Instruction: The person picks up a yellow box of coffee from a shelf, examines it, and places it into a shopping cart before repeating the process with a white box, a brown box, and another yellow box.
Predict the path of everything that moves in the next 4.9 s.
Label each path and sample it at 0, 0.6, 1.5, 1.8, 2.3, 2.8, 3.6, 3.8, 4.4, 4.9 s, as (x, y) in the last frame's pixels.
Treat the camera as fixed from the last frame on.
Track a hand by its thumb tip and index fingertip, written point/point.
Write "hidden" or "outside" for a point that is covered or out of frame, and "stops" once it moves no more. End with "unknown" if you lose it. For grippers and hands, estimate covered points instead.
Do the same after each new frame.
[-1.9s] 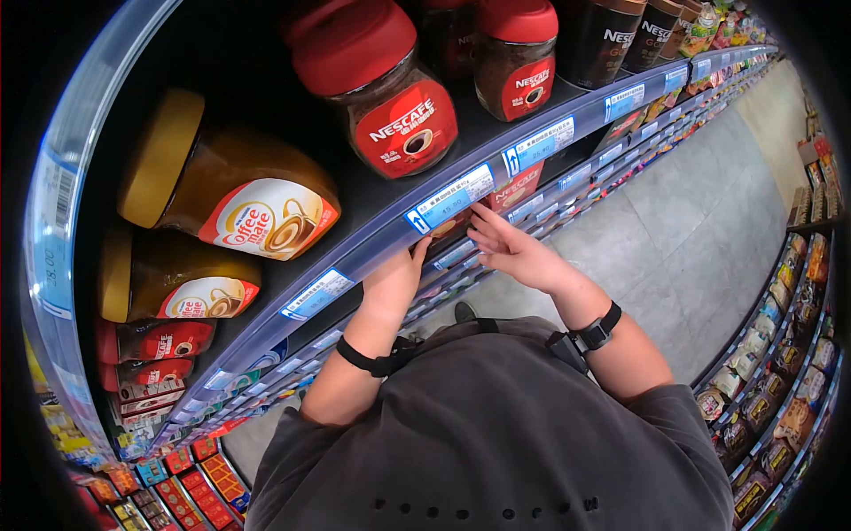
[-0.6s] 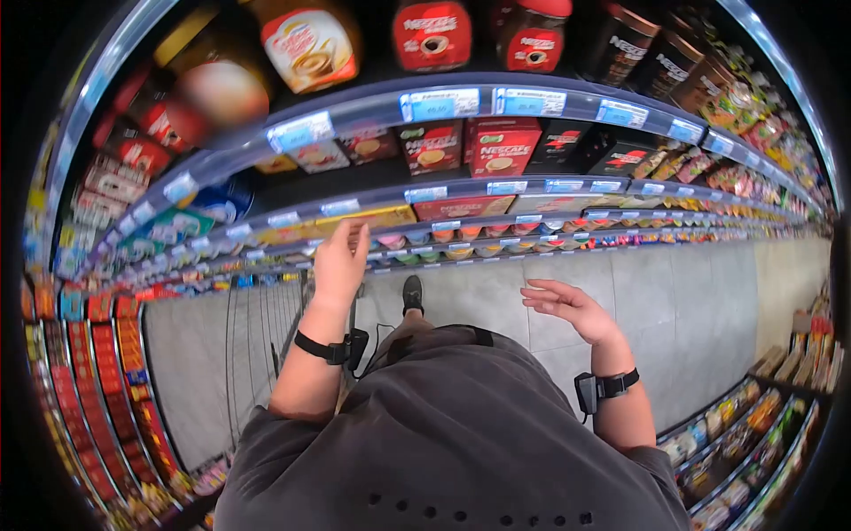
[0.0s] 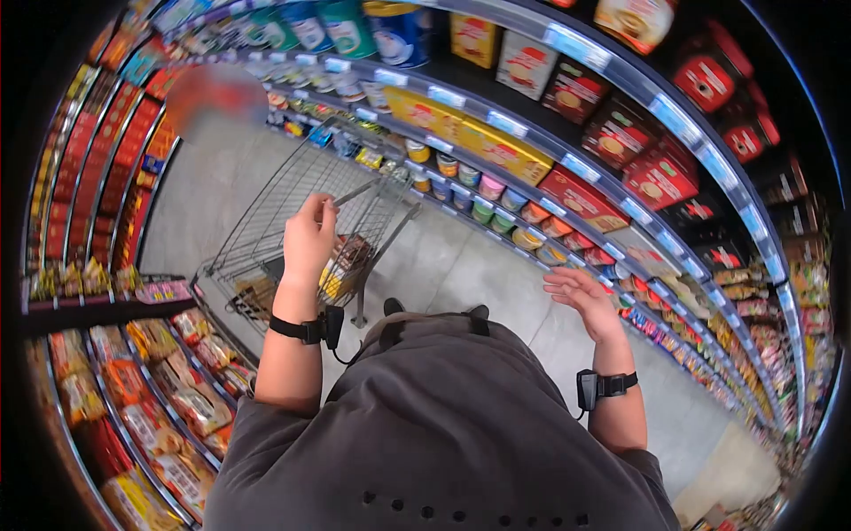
brown Nescafe 1+2 coffee box: (360, 247) (360, 247) (360, 247) (360, 247) (354, 248) (349, 246) (276, 273) (295, 270) (501, 267) (588, 236)
left hand: (329, 203)/(329, 202) (219, 295)/(220, 290) (293, 278)/(295, 272) (327, 258)/(330, 254) (347, 246)/(350, 241) (324, 243)/(324, 236) (246, 290)/(246, 279) (262, 286)/(261, 269) (469, 285)/(480, 250) (565, 232)/(595, 205)
right hand: (569, 289)/(555, 270) (348, 259)/(343, 247) (312, 225)/(311, 225) (333, 227)/(321, 229) (350, 237)/(338, 243) (341, 233)/(336, 231) (255, 262)/(265, 256) (288, 280)/(296, 261) (526, 319)/(523, 283) (600, 295)/(620, 248)

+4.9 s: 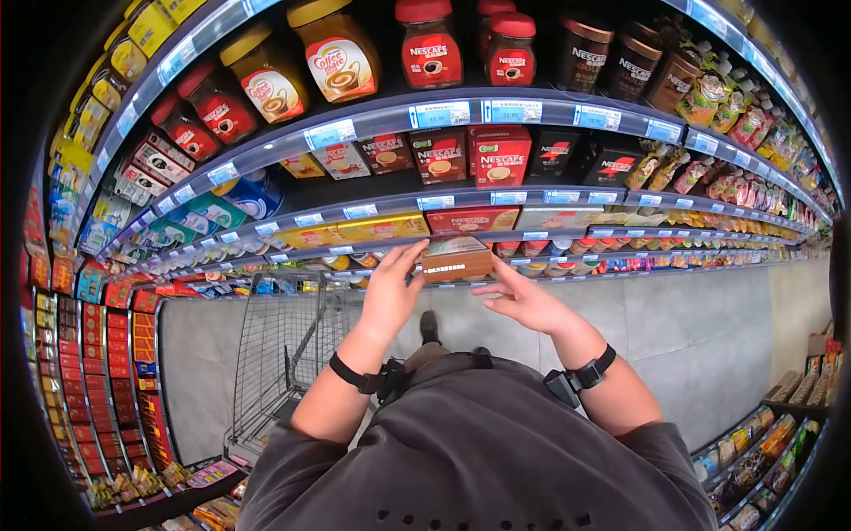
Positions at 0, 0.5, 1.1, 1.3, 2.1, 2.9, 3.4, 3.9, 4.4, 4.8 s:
brown Nescafe 1+2 coffee box: (456, 260) (436, 189) (436, 170) stops
left hand: (421, 277)/(426, 240) (406, 200)/(409, 166) (418, 182)/(411, 166) (418, 181)/(410, 165) (417, 179)/(413, 165) (419, 182)/(414, 171) (371, 274)/(365, 269) (278, 362)/(279, 359) (249, 438)/(250, 435) (264, 449)/(264, 444)
right hand: (485, 305)/(484, 251) (466, 230)/(466, 178) (466, 213)/(468, 164) (465, 209)/(469, 162) (467, 204)/(468, 161) (517, 245)/(510, 206) (537, 288)/(522, 272) (476, 306)/(459, 296) (325, 366)/(322, 359) (266, 403)/(267, 397)

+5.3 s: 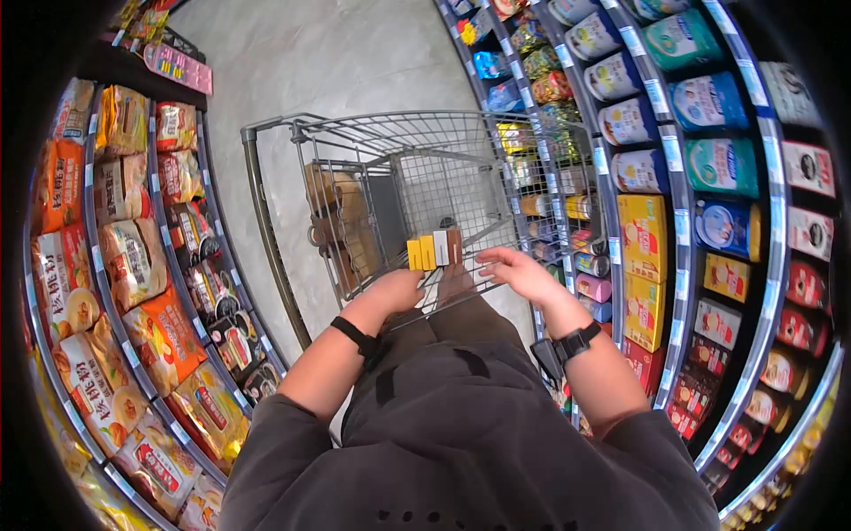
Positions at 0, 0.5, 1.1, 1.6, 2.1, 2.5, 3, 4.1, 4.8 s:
dark red-brown Nescafe coffee box: (453, 246) (450, 250) (459, 243) (467, 232) (483, 219) (500, 208) (489, 318) (625, 413) (688, 404)
left hand: (422, 291)/(420, 279) (455, 272)/(452, 266) (483, 248)/(478, 248) (479, 238)/(471, 230) (492, 238)/(485, 214) (479, 249)/(479, 203) (479, 327)/(482, 298) (628, 427)/(641, 410) (690, 396)/(705, 396)
right hand: (489, 269)/(478, 257) (466, 234)/(454, 229) (475, 231)/(465, 223) (485, 224)/(475, 207) (500, 205)/(493, 201) (523, 225)/(523, 205) (537, 347)/(538, 319) (621, 435)/(623, 423) (668, 434)/(690, 419)

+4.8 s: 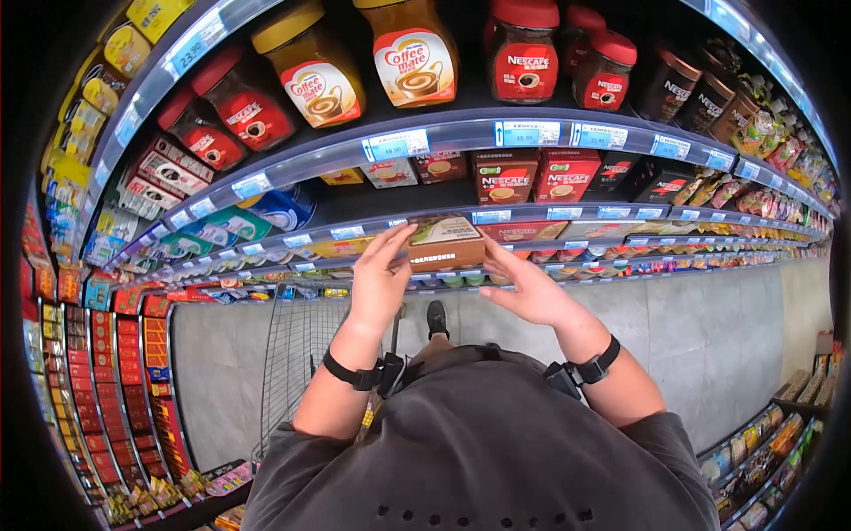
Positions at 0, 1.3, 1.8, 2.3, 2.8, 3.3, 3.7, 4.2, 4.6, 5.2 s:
dark red-brown Nescafe coffee box: (444, 244) (442, 195) (452, 192) (444, 176) stops
left hand: (410, 263)/(415, 226) (423, 190)/(419, 179) (427, 192)/(422, 189) (405, 217)/(402, 216) (360, 341)/(357, 339) (302, 431)/(303, 431) (298, 483)/(299, 482) (311, 496)/(308, 490) (315, 490)/(311, 484) (340, 428)/(342, 426)
right hand: (482, 291)/(483, 227) (464, 238)/(463, 202) (474, 250)/(465, 212) (553, 303)/(543, 277) (519, 329)/(507, 316) (438, 360)/(421, 350) (360, 422)/(350, 412) (332, 456)/(326, 447) (322, 442)/(319, 435) (328, 400)/(331, 396)

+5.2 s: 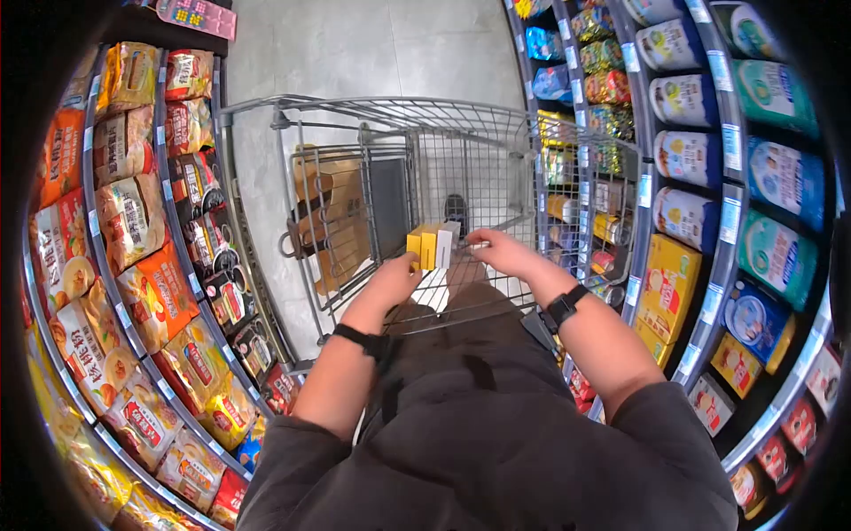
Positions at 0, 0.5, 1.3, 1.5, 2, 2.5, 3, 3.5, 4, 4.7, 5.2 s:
white Nescafe coffee box: (445, 246) (446, 242) (466, 246) (476, 244) (441, 287) (448, 279) (442, 282) (428, 350) (427, 399) (539, 445) (621, 451)
left hand: (420, 272)/(416, 262) (449, 270)/(445, 266) (458, 259)/(453, 242) (448, 261)/(452, 230) (415, 300)/(439, 271) (428, 290)/(447, 273) (430, 304)/(430, 281) (399, 356)/(402, 319) (393, 404)/(399, 371) (515, 456)/(545, 436) (619, 455)/(642, 444)
right hand: (470, 253)/(467, 238) (458, 247)/(442, 231) (478, 248)/(475, 233) (482, 255)/(487, 238) (448, 299)/(444, 289) (455, 305)/(448, 282) (451, 305)/(457, 285) (473, 367)/(467, 342) (438, 469)/(455, 407) (518, 486)/(531, 450) (596, 481)/(612, 454)

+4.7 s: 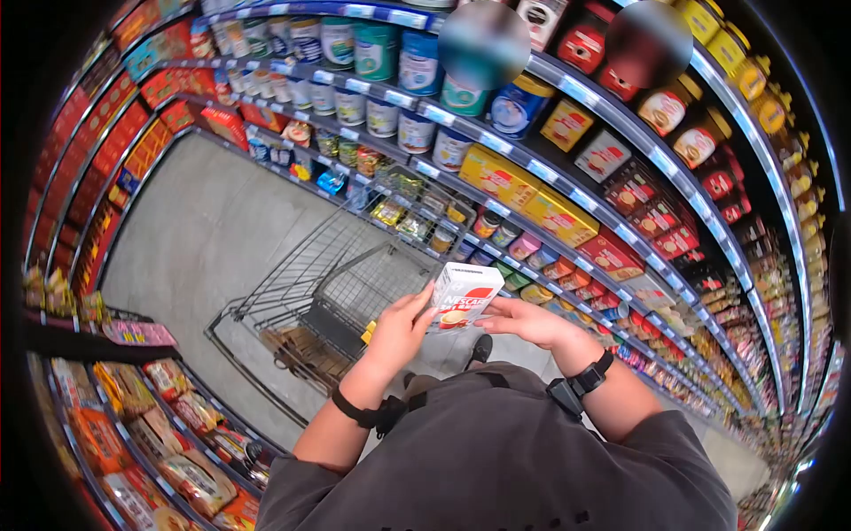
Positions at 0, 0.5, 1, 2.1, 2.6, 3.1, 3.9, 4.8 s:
white Nescafe coffee box: (463, 297) (572, 241) (608, 187) (592, 170) stops
left hand: (438, 310)/(434, 282) (551, 242)/(552, 219) (594, 195)/(595, 163) (575, 168)/(578, 157) (576, 171)/(575, 150) (550, 214)/(545, 196) (439, 325)/(423, 304) (343, 411)/(333, 396)
right hand: (485, 326)/(469, 306) (582, 272)/(567, 253) (615, 221)/(608, 196) (615, 178)/(608, 172) (621, 195)/(610, 186) (621, 248)/(606, 242) (564, 265)/(550, 267) (424, 305)/(415, 304)

